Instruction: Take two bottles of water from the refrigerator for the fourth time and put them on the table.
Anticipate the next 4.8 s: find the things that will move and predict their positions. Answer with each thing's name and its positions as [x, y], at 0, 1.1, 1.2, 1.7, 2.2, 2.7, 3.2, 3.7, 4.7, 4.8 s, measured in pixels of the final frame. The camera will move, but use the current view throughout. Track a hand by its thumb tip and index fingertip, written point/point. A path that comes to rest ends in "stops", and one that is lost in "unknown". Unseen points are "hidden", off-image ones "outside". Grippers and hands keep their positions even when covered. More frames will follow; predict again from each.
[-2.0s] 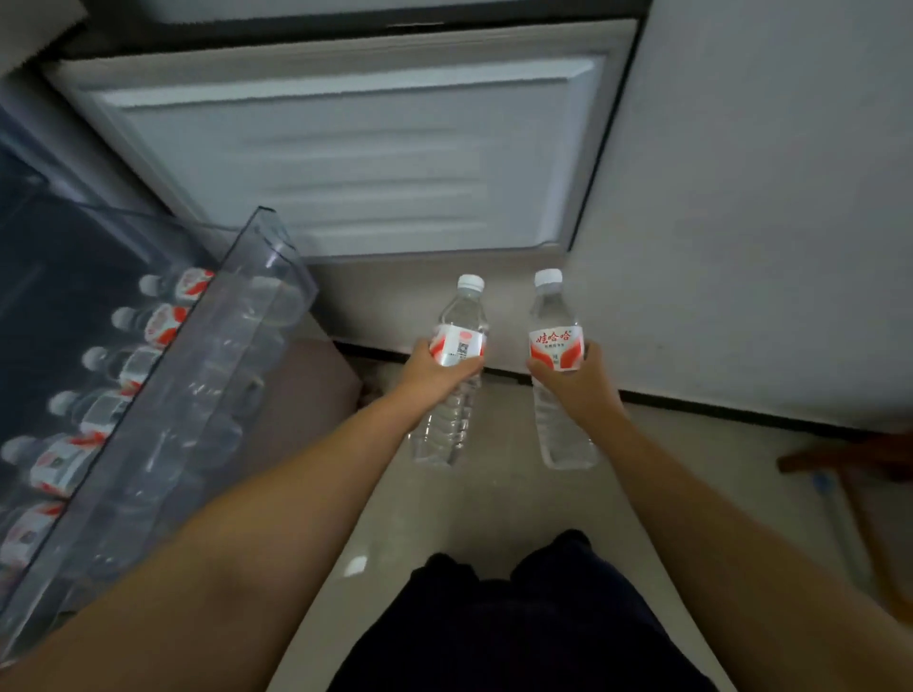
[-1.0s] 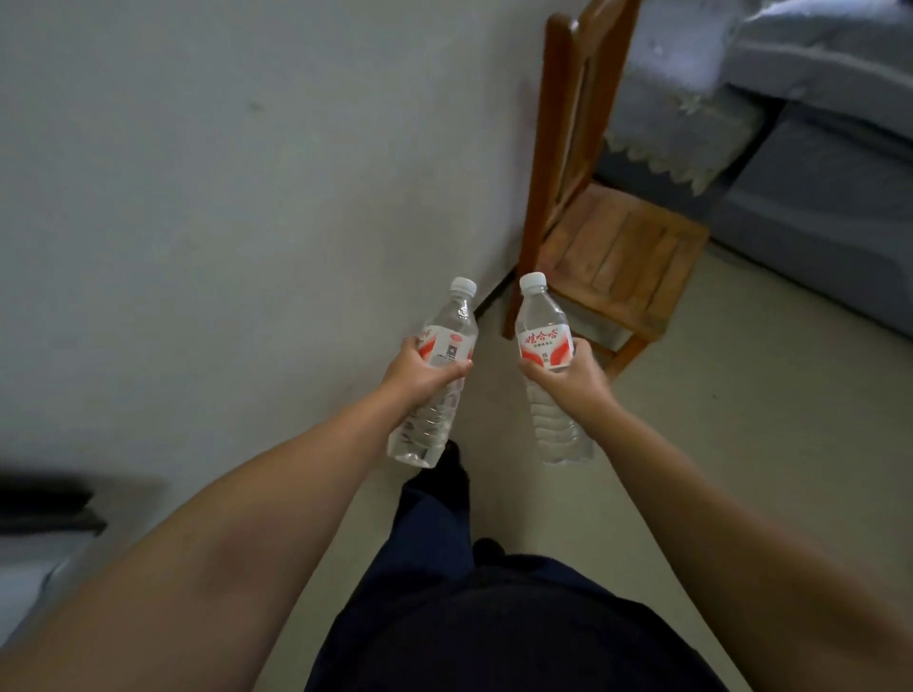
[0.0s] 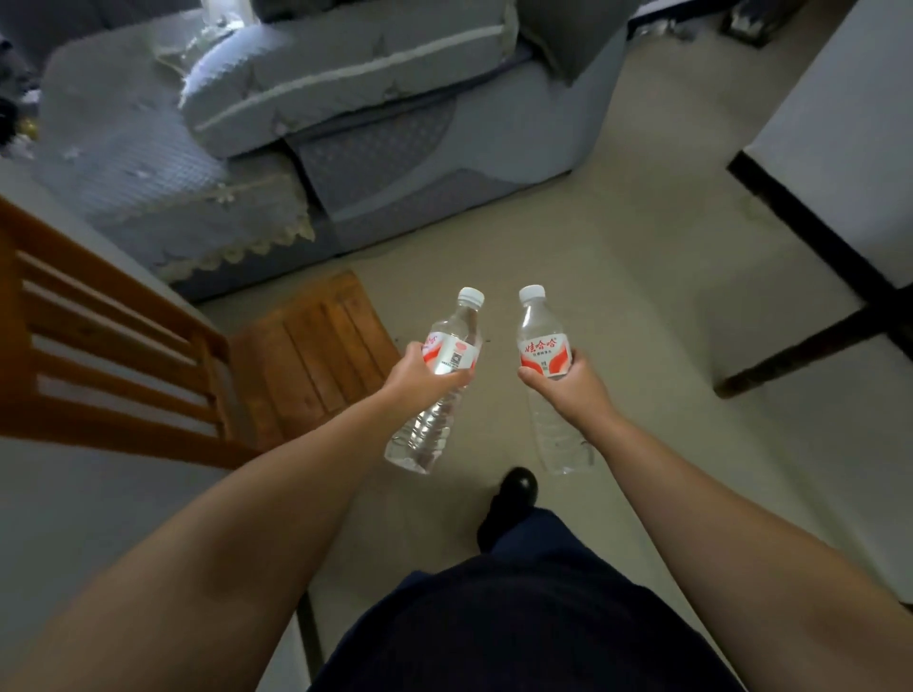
clear water bottle with red-white label: [438, 382] [656, 130] [679, 117] [818, 108] outside outside outside outside outside outside
clear water bottle with red-white label: [551, 381] [723, 229] [735, 225] [858, 225] outside outside outside outside outside outside
left hand: [472, 369]/[434, 354] [698, 115]/[672, 109] [727, 96]/[695, 102] [873, 89]/[851, 85] outside outside outside outside outside outside
right hand: [518, 369]/[547, 358] [732, 142]/[750, 163] [749, 134]/[768, 155] [903, 117]/outside outside outside outside outside outside outside

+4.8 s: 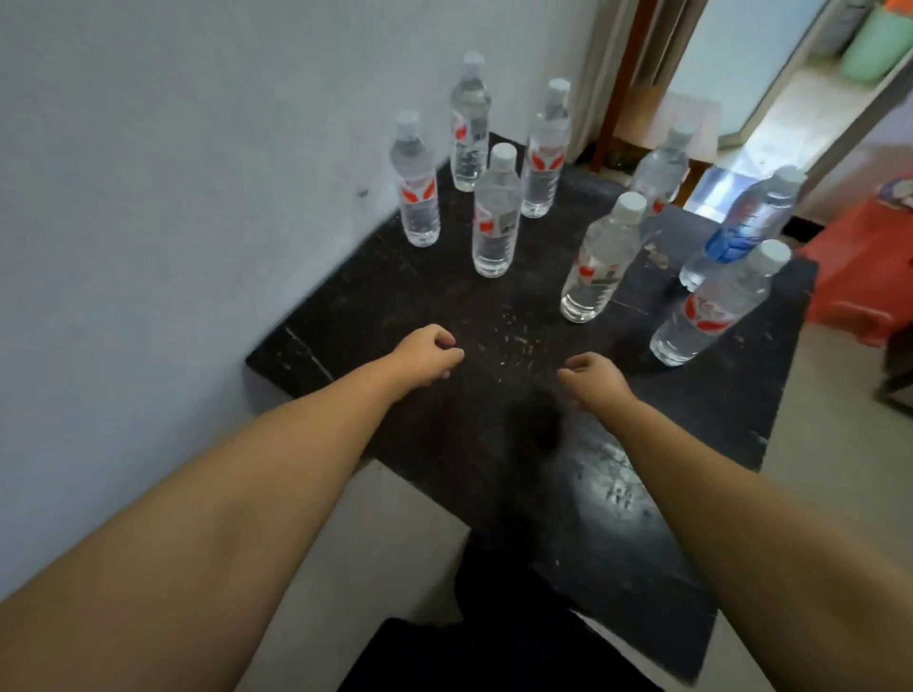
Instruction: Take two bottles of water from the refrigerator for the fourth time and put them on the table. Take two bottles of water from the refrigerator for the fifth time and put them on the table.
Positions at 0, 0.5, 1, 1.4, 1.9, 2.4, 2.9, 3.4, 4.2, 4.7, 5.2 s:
left hand: [462, 350]/[453, 344] [257, 598]/[251, 589] outside outside outside outside unknown
right hand: [558, 374]/[564, 369] [381, 538]/[390, 542] [305, 611]/[309, 597] outside outside outside unknown

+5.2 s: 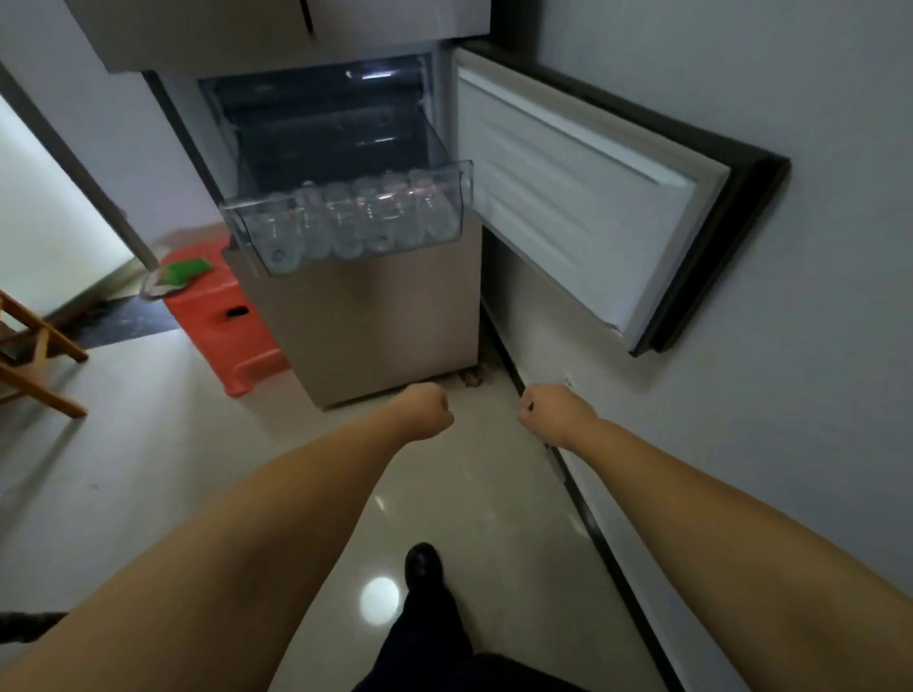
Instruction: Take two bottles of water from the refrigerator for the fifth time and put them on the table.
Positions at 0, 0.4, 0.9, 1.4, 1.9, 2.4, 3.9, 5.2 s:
clear water bottle with red-white label: [404, 214] [404, 214] [404, 214] [404, 214] [404, 212] [400, 207] [465, 191] [634, 584]
clear water bottle with red-white label: [434, 208] [434, 208] [434, 208] [434, 208] [430, 205] [429, 197] [509, 201] outside
left hand: [447, 410]/[439, 413] [390, 274]/[389, 279] [385, 172]/[391, 181] [399, 159]/[395, 175] [414, 183]/[378, 178] [407, 176]/[379, 173] [468, 140]/[490, 169] [653, 613]/[694, 591]
right hand: [526, 407]/[529, 418] [438, 276]/[440, 288] [413, 169]/[415, 180] [415, 181]/[417, 181] [418, 196]/[425, 199] [411, 185]/[422, 190] [498, 149]/[492, 175] [640, 658]/outside

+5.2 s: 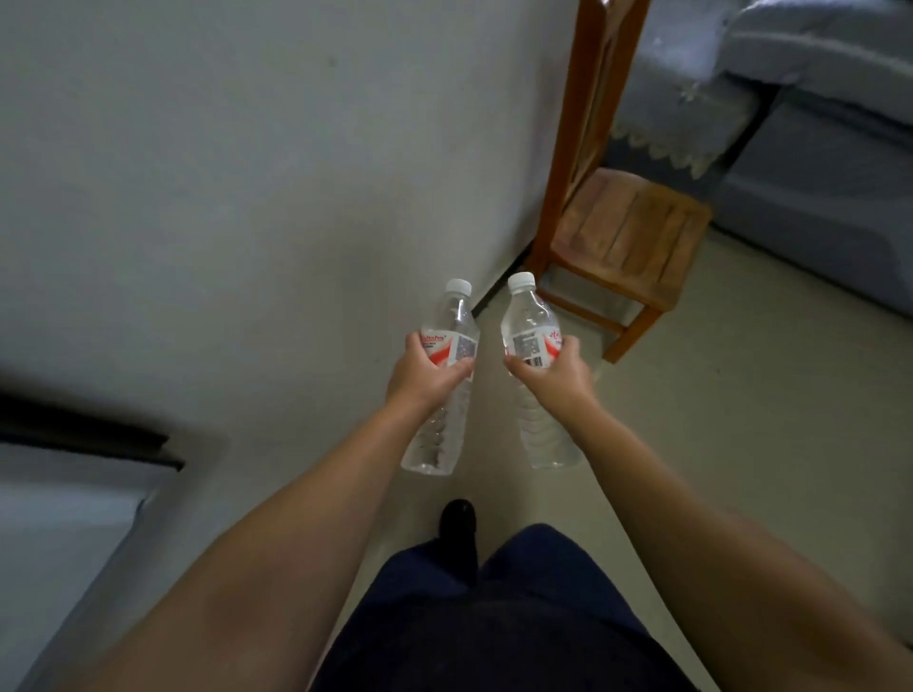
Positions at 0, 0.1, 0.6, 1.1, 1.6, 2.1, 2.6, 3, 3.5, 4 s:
clear water bottle with red-white label: [444, 380] [465, 365] [673, 319] [895, 310] outside outside outside outside outside outside
clear water bottle with red-white label: [538, 372] [562, 363] [778, 368] outside outside outside outside outside outside outside
left hand: [474, 355]/[435, 336] [500, 342]/[461, 317] [732, 309]/[699, 281] outside outside outside outside outside outside unknown
right hand: [506, 356]/[544, 344] [533, 344]/[573, 337] [759, 332]/[798, 346] outside outside outside outside outside outside unknown

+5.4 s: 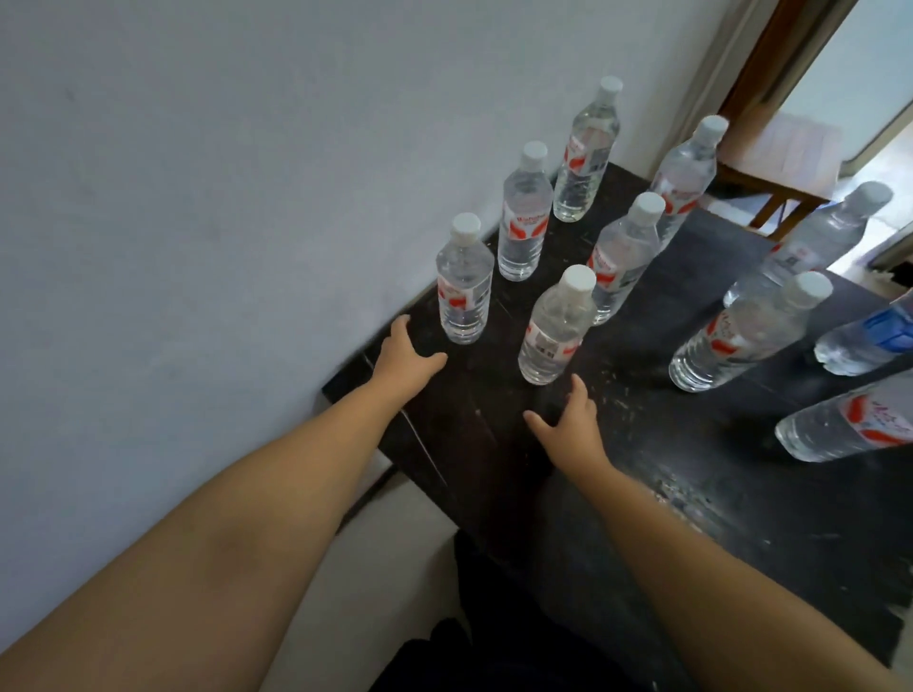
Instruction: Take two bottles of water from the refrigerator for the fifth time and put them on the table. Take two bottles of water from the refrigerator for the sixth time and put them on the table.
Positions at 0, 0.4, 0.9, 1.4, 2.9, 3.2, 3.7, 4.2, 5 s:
left hand: [447, 354]/[406, 314] [369, 485]/[361, 474] [294, 658]/[276, 639] outside unknown
right hand: [525, 414]/[574, 375] [474, 497]/[476, 477] [396, 594]/[400, 577] outside unknown

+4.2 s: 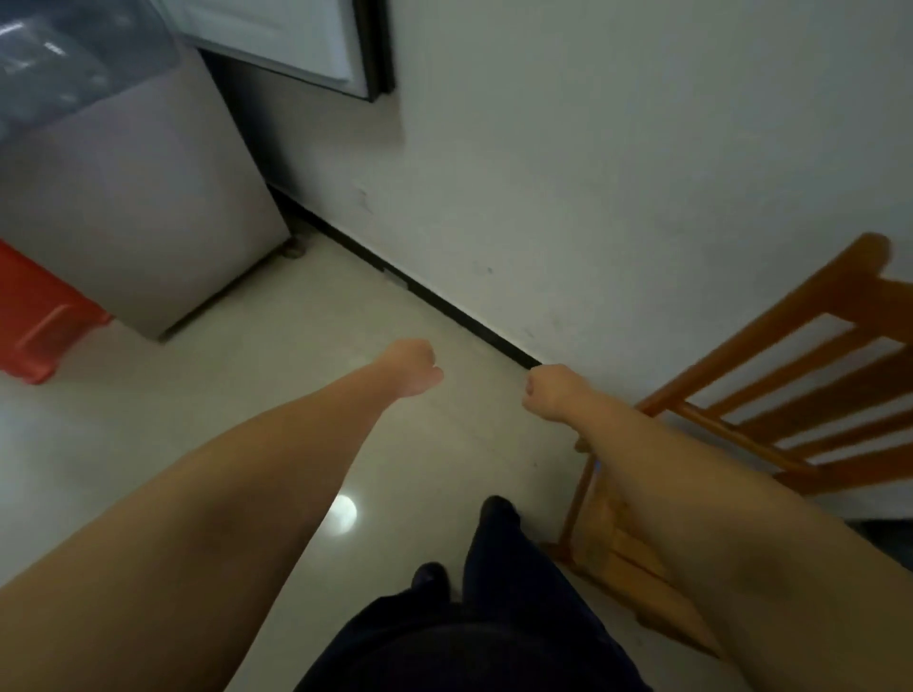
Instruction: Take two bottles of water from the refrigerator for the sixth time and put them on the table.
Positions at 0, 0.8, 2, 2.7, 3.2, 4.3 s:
clear water bottle with red-white label: hidden [42, 82] [42, 82] [53, 77] [59, 82] outside
clear water bottle with red-white label: hidden [77, 69] [77, 69] [83, 60] [96, 66] outside
left hand: [438, 367]/[428, 360] [265, 222]/[257, 227] outside [21, 22]/[11, 40] [56, 36]/[4, 53] outside
right hand: [530, 397]/[536, 400] [335, 203]/[339, 209] outside/[54, 4] [47, 43]/[68, 53] [50, 41]/[83, 45] outside

